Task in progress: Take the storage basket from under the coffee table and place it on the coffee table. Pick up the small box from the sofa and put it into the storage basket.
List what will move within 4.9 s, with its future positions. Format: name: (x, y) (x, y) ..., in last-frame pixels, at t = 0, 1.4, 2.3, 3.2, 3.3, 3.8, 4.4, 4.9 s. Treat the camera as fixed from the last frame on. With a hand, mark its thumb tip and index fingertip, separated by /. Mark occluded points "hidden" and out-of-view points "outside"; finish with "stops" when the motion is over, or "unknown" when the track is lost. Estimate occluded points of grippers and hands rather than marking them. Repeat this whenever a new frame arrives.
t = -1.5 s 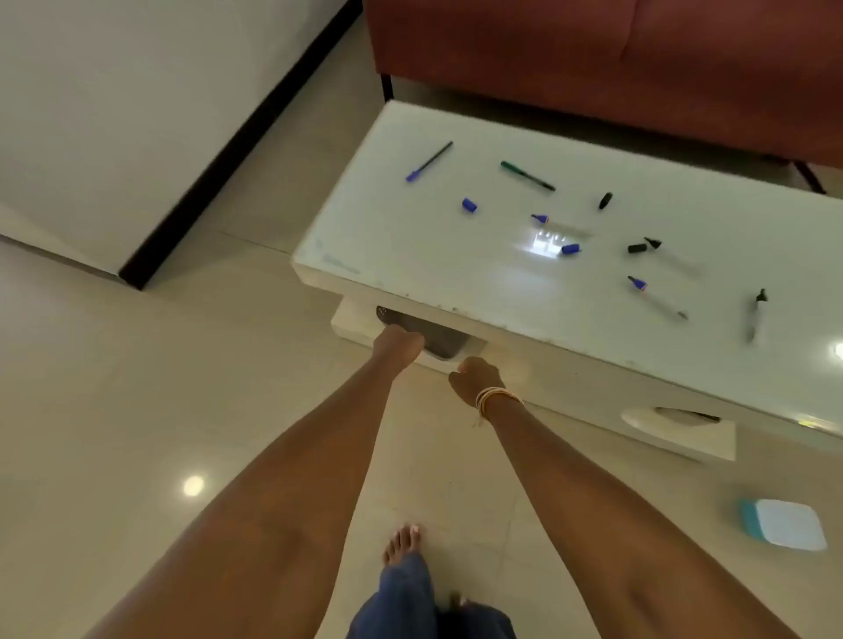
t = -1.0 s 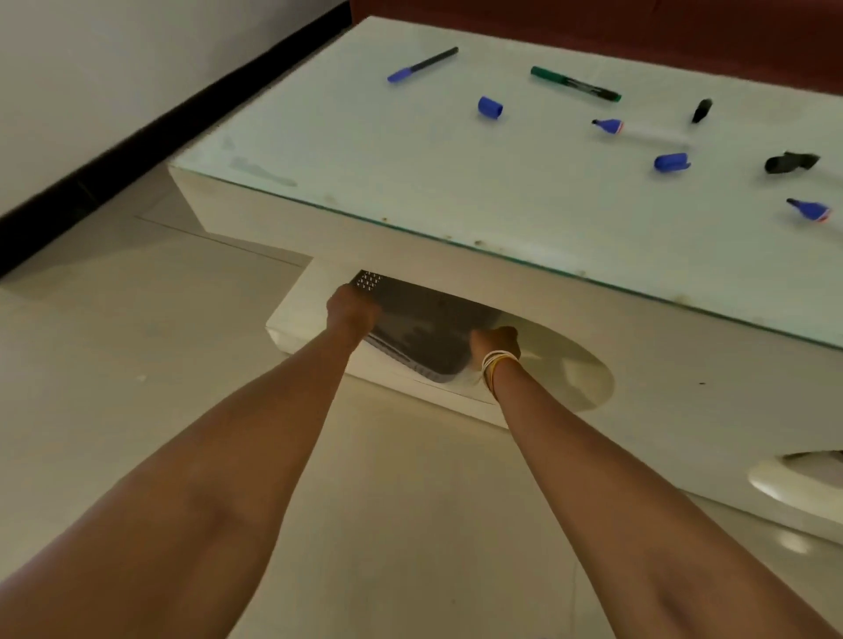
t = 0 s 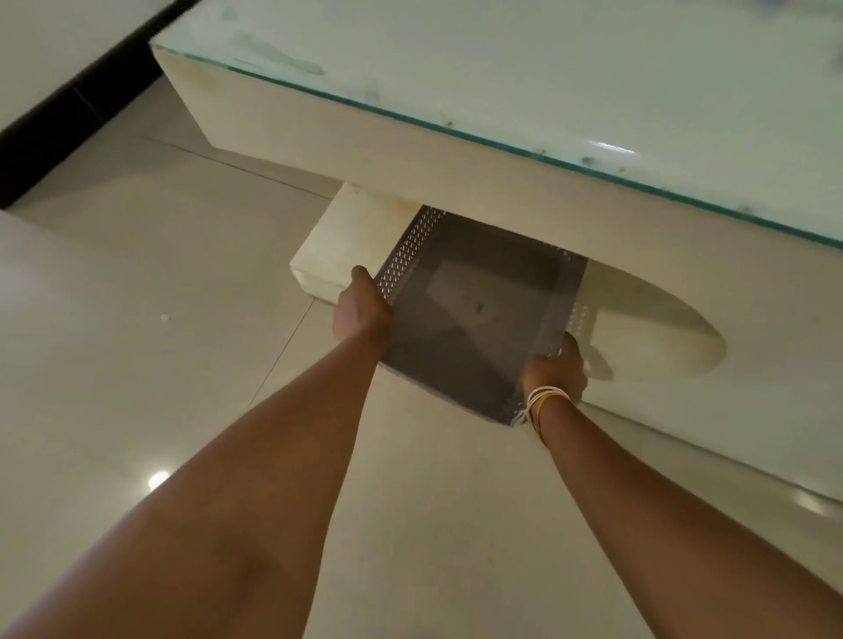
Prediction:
gray perforated storage basket: (477, 310) outside (404, 52) (427, 109) stops

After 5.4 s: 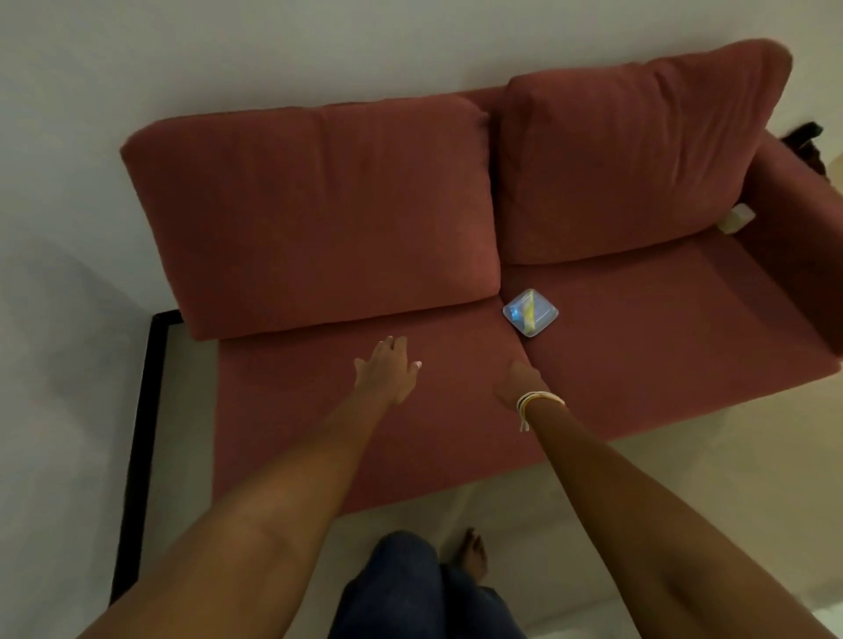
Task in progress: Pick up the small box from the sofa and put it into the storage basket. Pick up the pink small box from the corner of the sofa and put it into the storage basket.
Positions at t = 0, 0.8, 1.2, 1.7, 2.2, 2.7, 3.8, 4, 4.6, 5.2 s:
small clear box with blue-gray lid: (531, 312) (531, 309) (530, 305) (460, 326) (376, 401) (297, 581) outside outside outside outside
left hand: (420, 360)/(405, 336) (481, 378)/(459, 344) (482, 387)/(458, 349) (444, 307)/(463, 327) (360, 397)/(367, 402) (298, 561)/(303, 557) outside outside outside outside
right hand: (500, 378)/(511, 364) (526, 311)/(539, 325) (519, 302)/(538, 318) (481, 340)/(474, 324) (385, 398)/(393, 402) (312, 579)/(322, 582) outside outside outside outside

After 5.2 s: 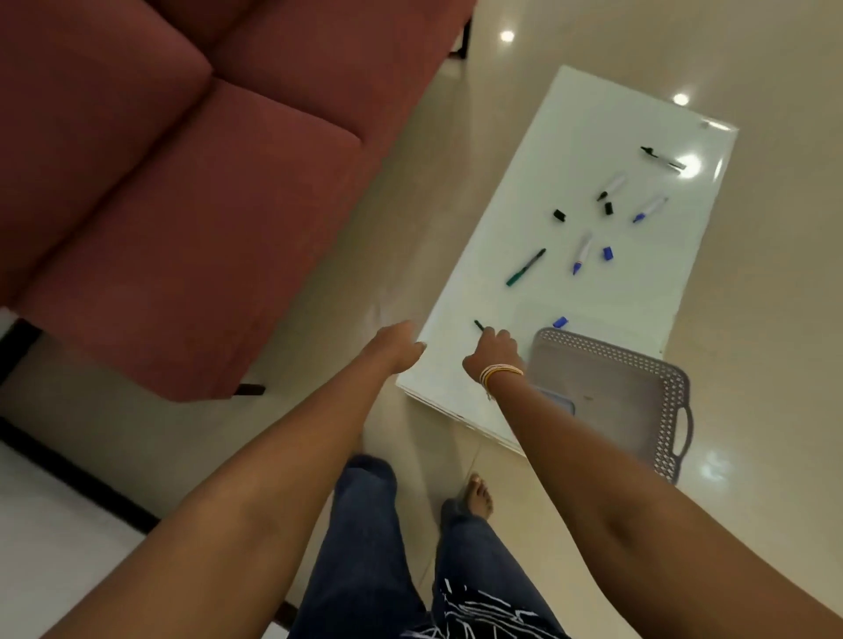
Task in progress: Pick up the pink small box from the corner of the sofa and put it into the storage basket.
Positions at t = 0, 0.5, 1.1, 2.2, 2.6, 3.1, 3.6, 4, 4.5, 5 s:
small box with pink lid: outside outside outside outside outside outside outside outside outside (254, 68)
left hand: (413, 339)/(403, 323) (223, 218)/(209, 200) (234, 73)/(213, 69) outside outside outside outside outside outside (254, 64)/(259, 73)
right hand: (464, 354)/(479, 337) (306, 244)/(319, 232) (316, 87)/(326, 87) outside outside outside outside outside outside (243, 31)/(246, 42)

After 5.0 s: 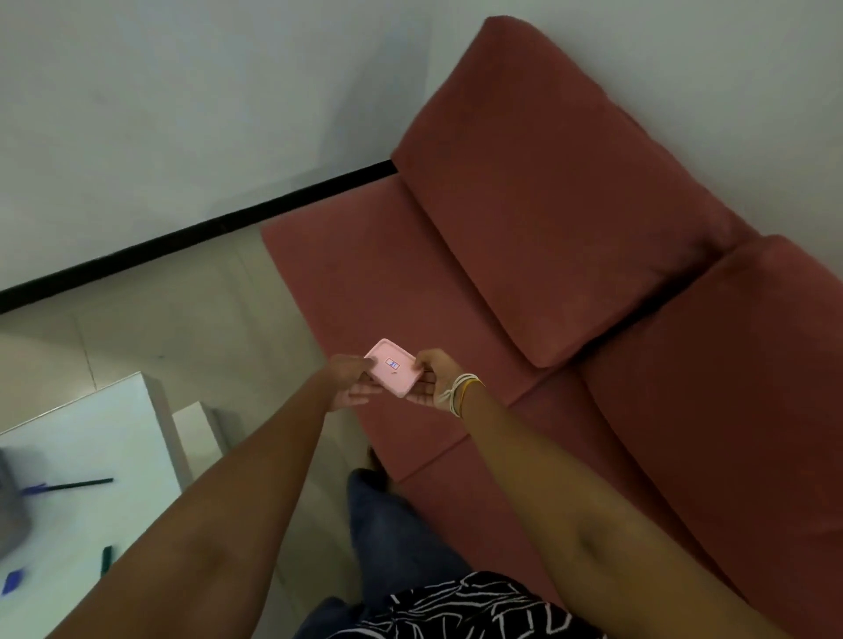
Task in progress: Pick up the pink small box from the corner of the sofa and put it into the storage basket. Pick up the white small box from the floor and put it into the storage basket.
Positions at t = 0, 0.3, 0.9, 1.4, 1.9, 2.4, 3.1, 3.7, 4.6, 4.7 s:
small box with pink lid: (394, 366) (370, 309) (276, 212) (137, 159) outside outside outside outside outside outside
left hand: (376, 362)/(378, 366) (354, 307)/(357, 312) (260, 211)/(265, 213) (112, 163)/(125, 167) outside outside outside outside outside outside
right hand: (411, 366)/(405, 366) (387, 310)/(382, 310) (296, 216)/(287, 213) (150, 152)/(138, 149) outside outside outside outside outside outside

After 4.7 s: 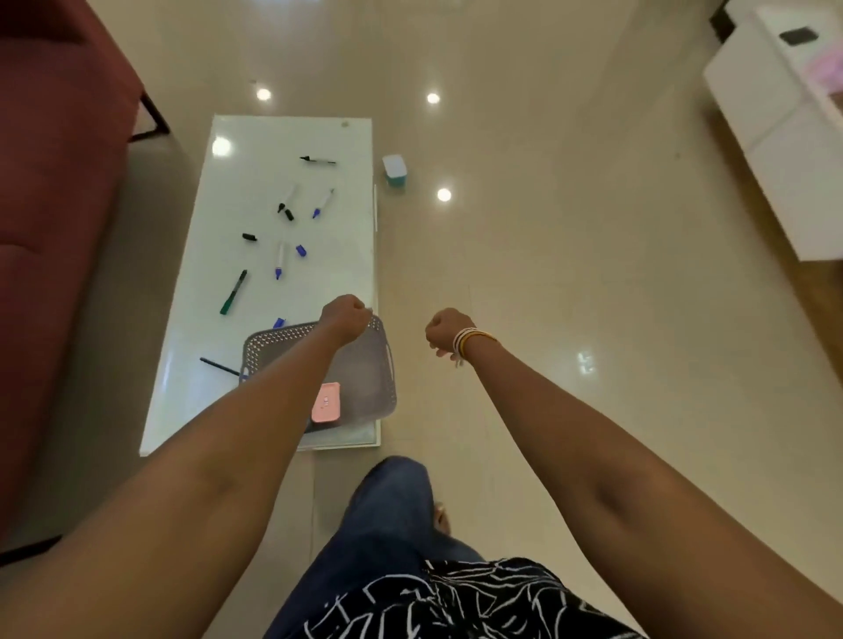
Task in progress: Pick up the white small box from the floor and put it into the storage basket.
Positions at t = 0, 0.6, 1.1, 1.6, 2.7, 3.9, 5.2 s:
small teal box with white lid: (394, 169) (394, 169) (394, 169) (394, 169) (394, 166) (388, 84) (339, 350)
left hand: (369, 308)/(367, 314) (437, 178)/(424, 186) (419, 84)/(404, 96) (389, 55)/(377, 70) (375, 131)/(359, 125) (397, 68)/(386, 88) (374, 349)/(352, 360)
right hand: (436, 334)/(431, 342) (488, 199)/(482, 210) (473, 95)/(469, 107) (437, 48)/(438, 53) (396, 158)/(403, 164) (405, 71)/(402, 79) (350, 317)/(348, 326)

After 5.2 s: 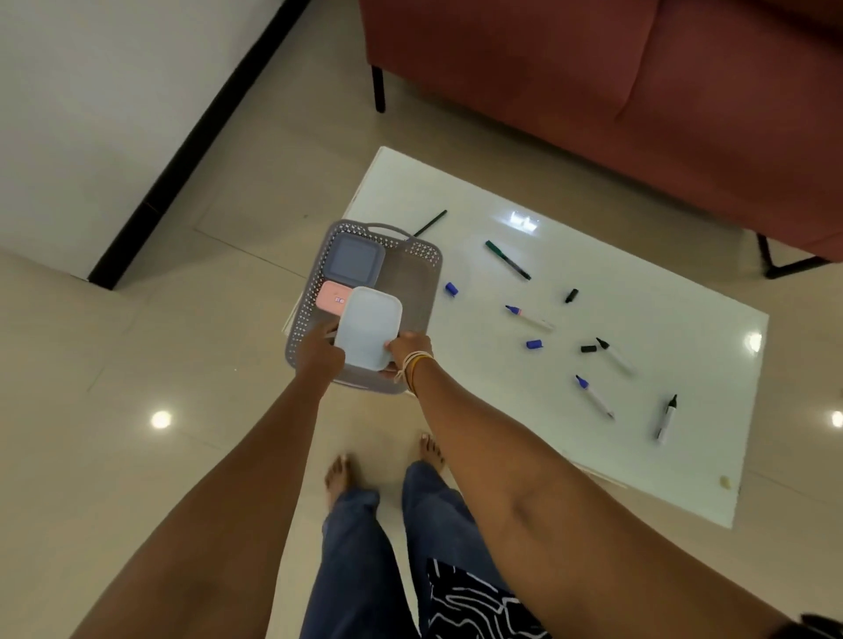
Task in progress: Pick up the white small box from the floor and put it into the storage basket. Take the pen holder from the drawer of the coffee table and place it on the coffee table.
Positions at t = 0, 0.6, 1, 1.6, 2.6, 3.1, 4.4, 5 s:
small teal box with white lid: (369, 328) (326, 338) (326, 339) (321, 332) stops
compartmented pen holder with pens: hidden hidden hidden hidden (633, 489) (633, 489) (611, 509) (686, 621)
left hand: (334, 359)/(340, 332) (300, 357)/(302, 344) (294, 354)/(297, 345) (340, 363)/(335, 342) outside (693, 621)/(667, 590) (613, 529)/(609, 515) outside/(678, 618)
right hand: (387, 349)/(383, 345) (336, 351)/(344, 351) (336, 352)/(347, 351) (371, 377)/(384, 359) outside (698, 618)/(691, 595) (626, 519)/(616, 508) outside/(703, 628)

